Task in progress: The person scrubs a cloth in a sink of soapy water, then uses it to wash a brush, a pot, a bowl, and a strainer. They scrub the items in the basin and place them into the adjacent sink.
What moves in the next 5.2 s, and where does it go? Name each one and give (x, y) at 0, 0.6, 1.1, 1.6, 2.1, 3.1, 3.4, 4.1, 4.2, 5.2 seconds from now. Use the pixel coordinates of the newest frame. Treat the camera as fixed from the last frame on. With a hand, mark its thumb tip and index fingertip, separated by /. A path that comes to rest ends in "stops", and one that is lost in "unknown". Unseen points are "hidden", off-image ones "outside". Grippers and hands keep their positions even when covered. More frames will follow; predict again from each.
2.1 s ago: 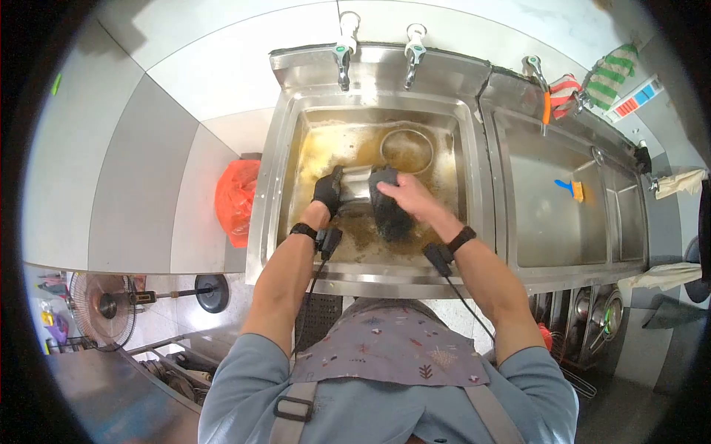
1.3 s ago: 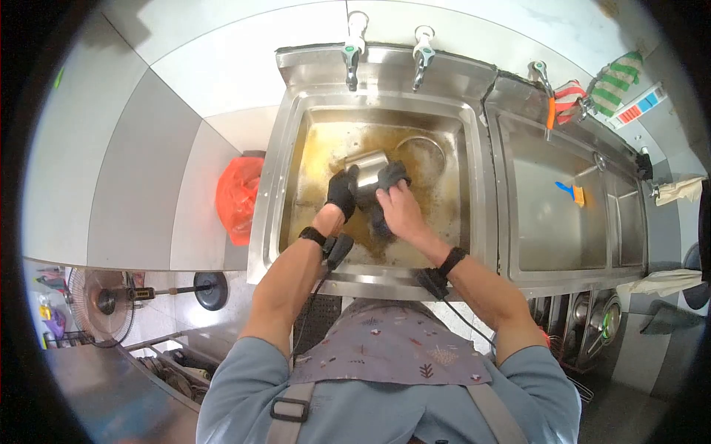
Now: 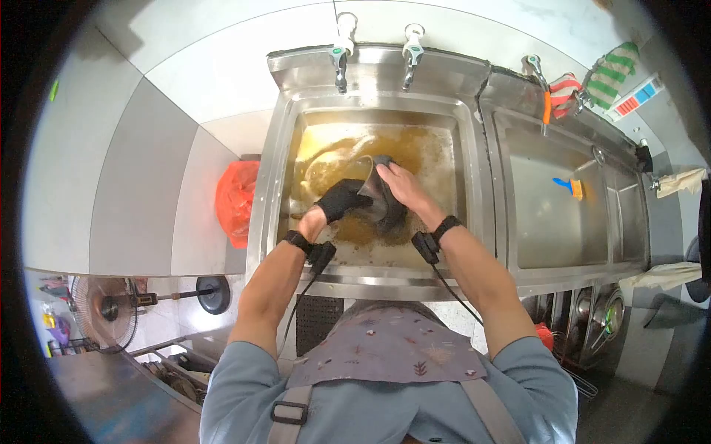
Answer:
stainless steel pot: (370, 186) (372, 172) (367, 158) (378, 163) (347, 155) (381, 188) (381, 198) (375, 218) (376, 219) (395, 222)
dark scouring cloth: (391, 202) (398, 205) (396, 190) (400, 197) (413, 206) (416, 191) (421, 170) hidden hidden (413, 195)
left hand: (367, 201)/(370, 191) (338, 165)/(352, 160) (374, 167)/(386, 163) (360, 162)/(385, 160) (311, 159)/(332, 150) (335, 182)/(357, 182) (349, 170)/(373, 175) (364, 183)/(375, 191) (366, 184)/(376, 193) (382, 214)/(385, 207)
right hand: (380, 168)/(384, 171) (412, 164)/(395, 168) (383, 165)/(387, 175) (428, 157)/(402, 160) (417, 173)/(411, 182) (413, 164)/(404, 166) (412, 163)/(403, 166) (386, 211)/(382, 204) (387, 214)/(385, 208) (406, 233)/(407, 227)

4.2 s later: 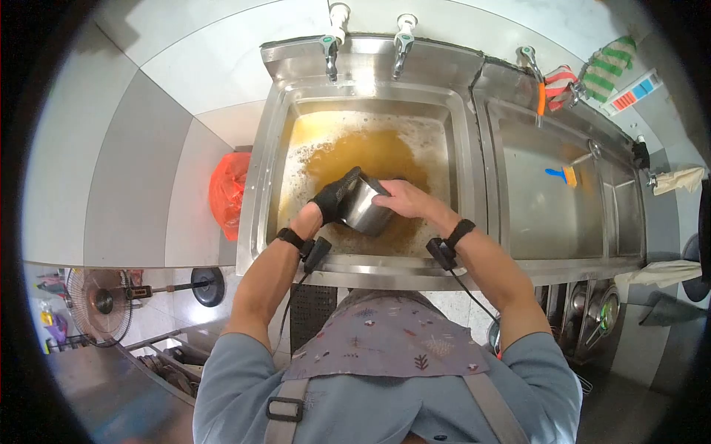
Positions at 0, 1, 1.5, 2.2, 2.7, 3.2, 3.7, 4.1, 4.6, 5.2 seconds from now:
stainless steel pot: (366, 206) (386, 212) (391, 210) (387, 199) (378, 193) (383, 189) (392, 195) (385, 183) (390, 189) (383, 205)
dark scouring cloth: hidden (404, 184) (391, 209) (392, 201) (386, 216) (379, 205) (388, 200) (386, 189) (387, 201) (386, 193)
left hand: (356, 172)/(366, 181) (373, 203)/(377, 196) (374, 194)/(376, 189) (366, 196)/(367, 186) (389, 220)/(394, 213) (383, 217)/(382, 215) (383, 220)/(390, 214) (399, 213)/(402, 206) (378, 220)/(380, 215) (390, 212)/(383, 207)
right hand: (377, 202)/(375, 196) (397, 222)/(398, 216) (404, 192)/(404, 180) (405, 194)/(412, 205) (406, 186)/(410, 188) (410, 185)/(413, 189) (419, 187)/(418, 194) (402, 193)/(401, 203) (418, 183)/(420, 191) (398, 204)/(403, 198)

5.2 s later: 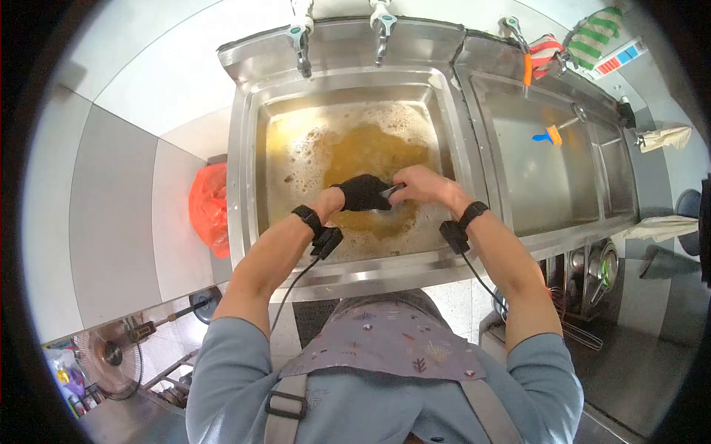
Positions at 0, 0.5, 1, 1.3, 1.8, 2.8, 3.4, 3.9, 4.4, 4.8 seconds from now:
stainless steel pot: (380, 203) (375, 213) (380, 210) (380, 208) (377, 206) (387, 209) (385, 171) (385, 183) (379, 171) (372, 169)
dark scouring cloth: (380, 189) (386, 192) (388, 193) (376, 189) (376, 179) (396, 210) (386, 190) (397, 185) (395, 190) (400, 200)
left hand: (388, 209)/(379, 204) (390, 208)/(383, 199) (399, 201)/(385, 200) (379, 198)/(375, 195) (363, 192)/(365, 196) (372, 193)/(366, 188) (386, 207)/(376, 202) (366, 219)/(362, 200) (383, 209)/(372, 200) (352, 179)/(348, 162)
right hand: (396, 200)/(400, 191) (393, 213)/(397, 197) (404, 212)/(403, 197) (398, 204)/(407, 195) (386, 202)/(395, 201) (397, 193)/(405, 187) (395, 185)/(394, 193) (411, 175)/(412, 166) (407, 203)/(411, 209) (437, 209)/(437, 210)

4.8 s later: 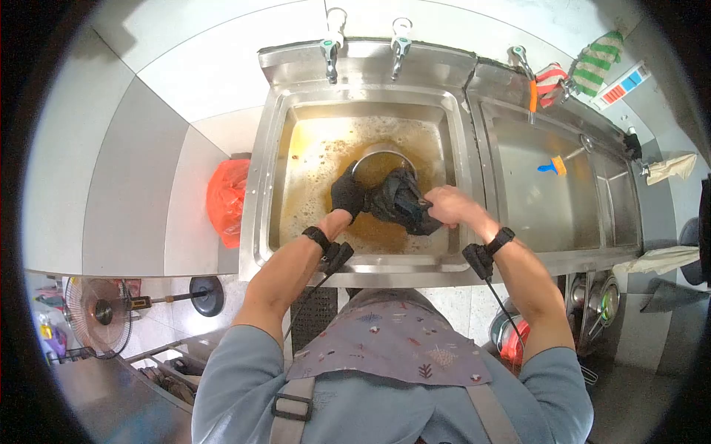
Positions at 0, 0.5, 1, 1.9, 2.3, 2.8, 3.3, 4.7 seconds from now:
stainless steel pot: (381, 175) (377, 144) (381, 145) (375, 170) (376, 176) (378, 172) (359, 178) (339, 175)
left hand: (362, 181)/(360, 166) (346, 158)/(353, 136) (346, 166)/(339, 134) (346, 180)/(343, 164) (349, 184)/(344, 162) (377, 204)/(364, 210) (371, 184)/(365, 177) (342, 185)/(337, 175)
right hand: (435, 213)/(435, 215) (394, 176)/(406, 171) (413, 159)/(420, 133) (408, 179)/(409, 183) (413, 179)/(414, 189) (416, 170)/(417, 175) (393, 170)/(392, 165) (392, 240)/(382, 223)

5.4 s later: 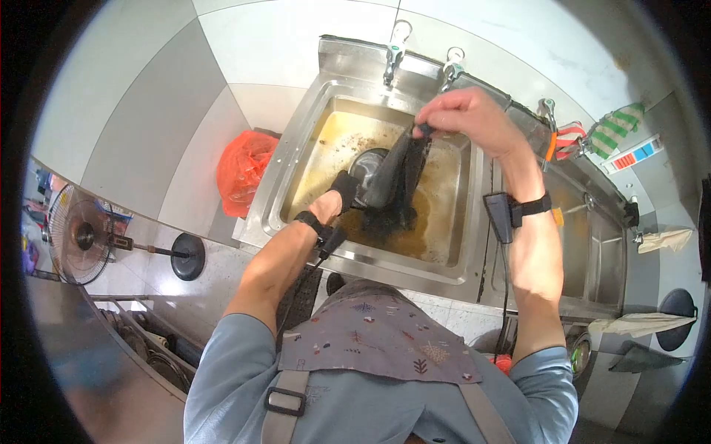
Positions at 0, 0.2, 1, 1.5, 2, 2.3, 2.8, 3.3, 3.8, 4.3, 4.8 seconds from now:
stainless steel pot: (371, 175) (370, 176) (398, 185) (396, 184) (399, 182) (397, 178) (399, 182) (402, 177) (398, 174) (403, 176) (406, 168)
dark scouring cloth: (397, 181) (401, 167) (388, 207) (389, 217) (386, 210) (383, 213) (388, 211) (384, 212) (387, 206) (394, 206) (389, 211)
left hand: (378, 191)/(374, 179) (380, 195)/(376, 182) (385, 197)/(387, 186) (379, 189)/(382, 178) (381, 184)/(378, 170) (381, 176)/(377, 163) (378, 181)/(380, 165) (378, 173)/(377, 163) (379, 174)/(378, 160) stops
right hand: (430, 119)/(418, 120) (421, 110)/(408, 107) (389, 202)/(382, 197) (381, 199)/(376, 196) (389, 201)/(393, 197) (381, 208)/(379, 208) (382, 188)/(383, 181) (379, 197)/(378, 187) (385, 196)/(381, 191) (388, 194)/(389, 183) (384, 185)/(383, 176)

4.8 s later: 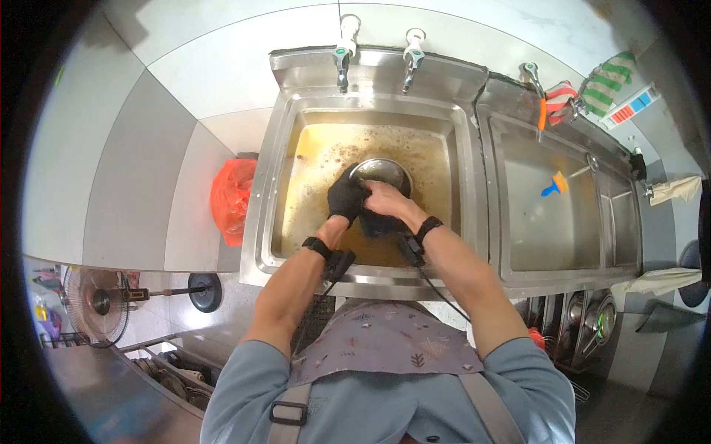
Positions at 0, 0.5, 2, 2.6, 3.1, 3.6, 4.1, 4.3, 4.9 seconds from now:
stainless steel pot: (381, 182) (360, 158) (396, 165) (470, 163) (566, 204) (558, 215) stops
dark scouring cloth: (380, 221) (407, 229) (399, 229) (402, 230) (414, 224) (411, 224) (422, 231) stops
left hand: (363, 182)/(359, 167) (329, 177)/(330, 147) (399, 225)/(399, 225) (416, 229)/(406, 227) (425, 225)/(413, 224) (414, 225)/(409, 221) (356, 202)/(342, 192) (356, 193)/(342, 188) (380, 196)/(369, 183)
right hand: (368, 196)/(366, 185) (381, 212)/(403, 205) (403, 190)/(396, 195) (477, 189)/(467, 190) (556, 228)/(557, 231) (463, 202)/(465, 201) (425, 203)/(426, 201) (405, 199)/(412, 197) (413, 198)/(419, 198)

